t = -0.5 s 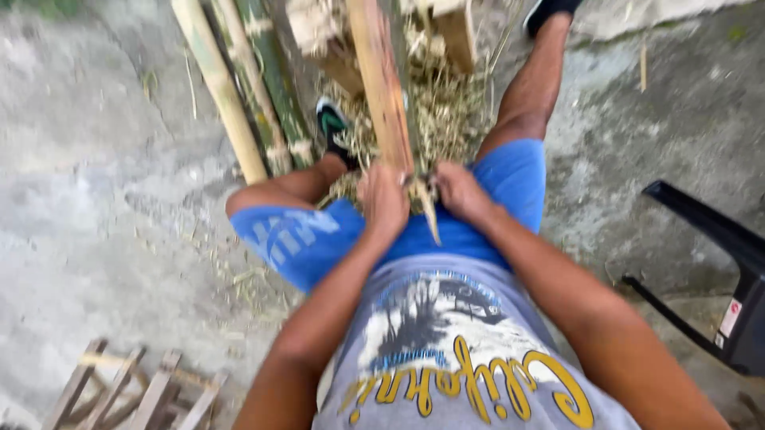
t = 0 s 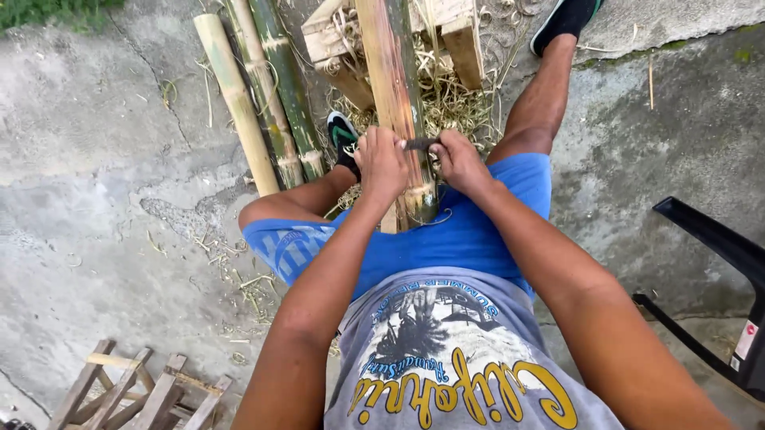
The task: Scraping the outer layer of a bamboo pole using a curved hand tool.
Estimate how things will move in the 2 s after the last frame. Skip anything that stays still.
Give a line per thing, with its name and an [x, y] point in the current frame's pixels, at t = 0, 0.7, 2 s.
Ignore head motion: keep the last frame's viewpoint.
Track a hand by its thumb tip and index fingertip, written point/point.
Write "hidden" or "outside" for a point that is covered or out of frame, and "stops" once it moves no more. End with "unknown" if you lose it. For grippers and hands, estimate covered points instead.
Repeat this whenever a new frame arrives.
curved dark metal scraping blade: [420, 145] [405, 31] [430, 103]
left hand: [402, 144]/[396, 141] [383, 24]/[375, 26] [410, 98]/[404, 96]
right hand: [433, 147]/[442, 149] [421, 34]/[433, 46] [446, 103]/[459, 106]

